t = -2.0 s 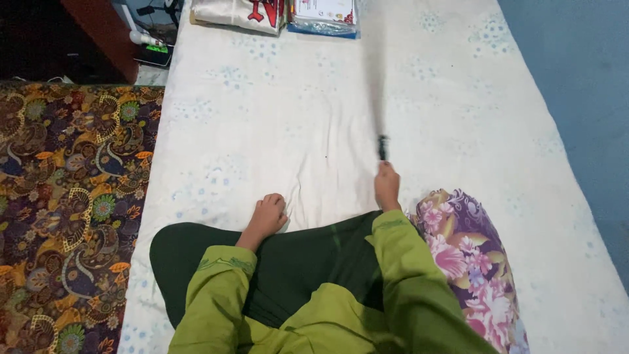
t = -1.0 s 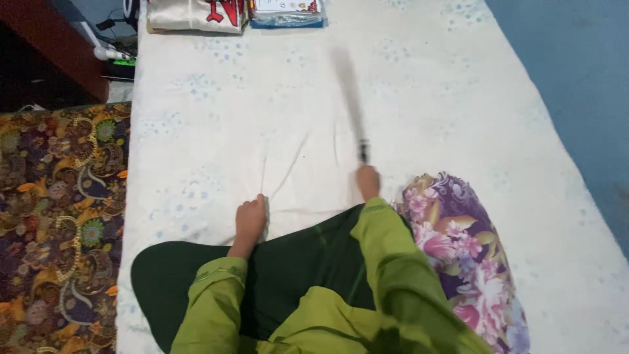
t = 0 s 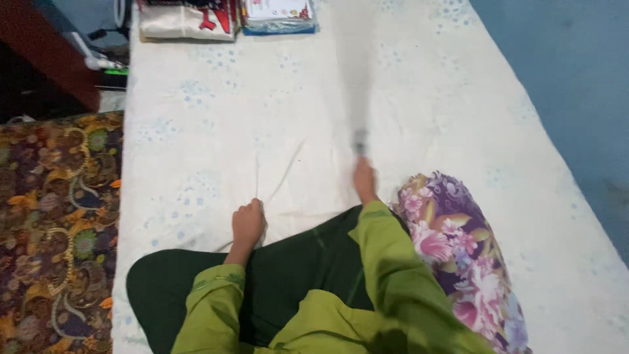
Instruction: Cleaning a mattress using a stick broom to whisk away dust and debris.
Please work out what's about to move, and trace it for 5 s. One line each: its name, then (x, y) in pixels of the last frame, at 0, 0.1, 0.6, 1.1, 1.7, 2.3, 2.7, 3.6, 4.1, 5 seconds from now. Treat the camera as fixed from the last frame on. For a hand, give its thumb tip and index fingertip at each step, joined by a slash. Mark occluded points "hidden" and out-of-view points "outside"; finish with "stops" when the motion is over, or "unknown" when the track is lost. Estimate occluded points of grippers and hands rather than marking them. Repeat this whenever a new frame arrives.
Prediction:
stick broom with black binding: (359, 110) (293, 136) (412, 135) (344, 127) (322, 123) (273, 142) (394, 125) (329, 131) (358, 119) (332, 124)
right hand: (354, 164)/(353, 163) (338, 171)/(338, 171) (388, 170)/(382, 173) (358, 171)/(361, 174) (340, 165)/(341, 169) (319, 172)/(319, 176) (361, 154)/(352, 158) (327, 174)/(325, 175) (329, 162)/(323, 162) (330, 167)/(327, 169)

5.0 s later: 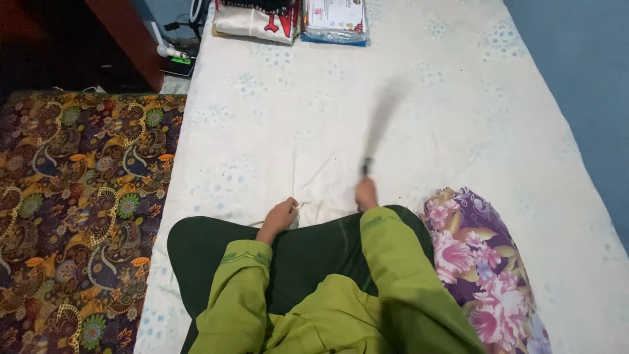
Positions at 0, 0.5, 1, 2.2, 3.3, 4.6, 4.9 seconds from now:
stick broom with black binding: (374, 140) (403, 138) (303, 137) (341, 123) (304, 118) (391, 132) (313, 143)
right hand: (364, 181)/(361, 182) (377, 172)/(371, 174) (335, 185)/(330, 183) (347, 165)/(347, 164) (293, 161)/(294, 158) (380, 170)/(377, 169) (343, 184)/(337, 180)

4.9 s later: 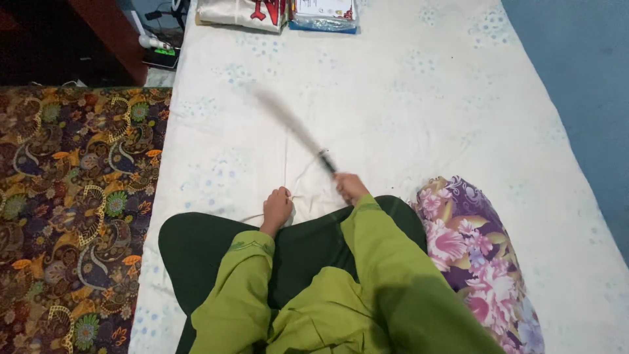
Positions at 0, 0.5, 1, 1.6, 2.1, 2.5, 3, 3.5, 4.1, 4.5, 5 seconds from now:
stick broom with black binding: (307, 140) (300, 134) (406, 135) (382, 132) (303, 137) (416, 144) (404, 144) (386, 137) (394, 140) (323, 135) (391, 117)
right hand: (338, 181)/(332, 176) (343, 171)/(340, 168) (378, 168)/(372, 169) (367, 168)/(366, 171) (334, 179)/(330, 181) (377, 171)/(374, 173) (372, 174)/(370, 176) (360, 179)/(356, 176) (369, 174)/(364, 179) (348, 179)/(346, 178) (380, 166)/(375, 169)

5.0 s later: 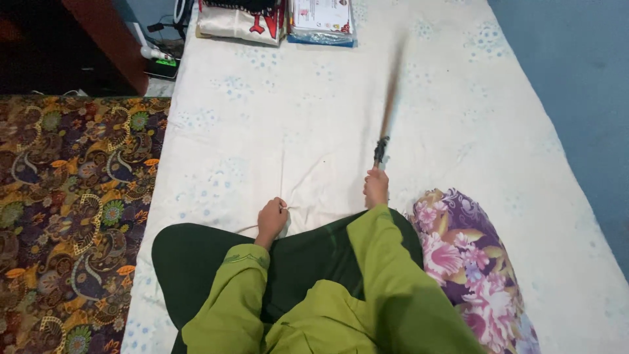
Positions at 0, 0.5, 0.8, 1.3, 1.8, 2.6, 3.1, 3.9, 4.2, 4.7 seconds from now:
stick broom with black binding: (386, 122) (481, 186) (380, 135) (486, 197) (380, 134) (467, 144) (489, 149) (403, 116) (460, 129) (433, 134)
left hand: (285, 209)/(283, 205) (283, 208)/(280, 207) (283, 207)/(279, 207) (283, 207)/(279, 207) (280, 210)/(275, 208) (346, 189)/(352, 170) (371, 179)/(375, 160) (369, 178)/(369, 158) (368, 175)/(369, 155) (345, 186)/(349, 169)
right hand: (376, 170)/(371, 173) (426, 191)/(421, 188) (385, 178)/(382, 180) (429, 188)/(422, 188) (433, 173)/(433, 173) (471, 192)/(474, 188) (471, 189)/(472, 194) (444, 151)/(444, 153) (448, 171)/(451, 173) (430, 173)/(434, 176)

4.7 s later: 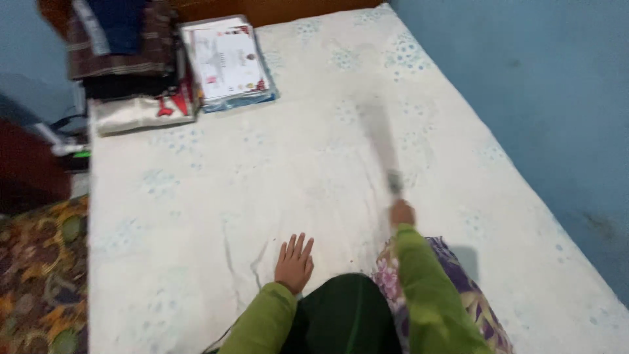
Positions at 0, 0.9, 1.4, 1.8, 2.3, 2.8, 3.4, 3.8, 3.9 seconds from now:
stick broom with black binding: (386, 159) (356, 212) (293, 207) (284, 209) (281, 225) (274, 232) (267, 228) (202, 269) (196, 273)
left hand: (310, 256)/(309, 236) (242, 302)/(225, 284) (283, 327)/(263, 289) (292, 329)/(288, 311) (290, 330)/(284, 311) (280, 326)/(276, 309) (276, 308)/(275, 285) (238, 298)/(252, 295) (232, 294)/(244, 294)
right hand: (394, 201)/(399, 202) (322, 241)/(315, 254) (288, 249)/(286, 262) (289, 249)/(288, 262) (289, 254)/(286, 267) (284, 269)/(280, 283) (275, 281)/(274, 288) (251, 310)/(255, 318) (248, 314)/(253, 323)

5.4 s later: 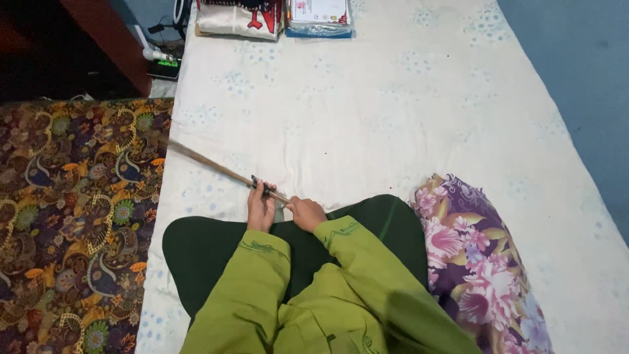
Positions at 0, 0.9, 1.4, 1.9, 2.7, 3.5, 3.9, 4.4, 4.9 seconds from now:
stick broom with black binding: (232, 174) (235, 189) (251, 159) (247, 163) (256, 166) (383, 149) (282, 157) (313, 149) (371, 150)
left hand: (258, 182)/(262, 183) (260, 183)/(263, 190) (266, 185)/(269, 182) (277, 184)/(261, 171) (279, 188)/(279, 197) (297, 198)/(299, 198) (292, 198)/(295, 196) (291, 201)/(289, 199) (300, 204)/(303, 201)
right hand: (287, 205)/(293, 205) (286, 208)/(293, 209) (292, 200)/(292, 204) (292, 200)/(295, 205) (302, 201)/(303, 204) (359, 174)/(357, 172) (317, 188)/(308, 180) (332, 182)/(329, 180) (353, 179)/(349, 179)

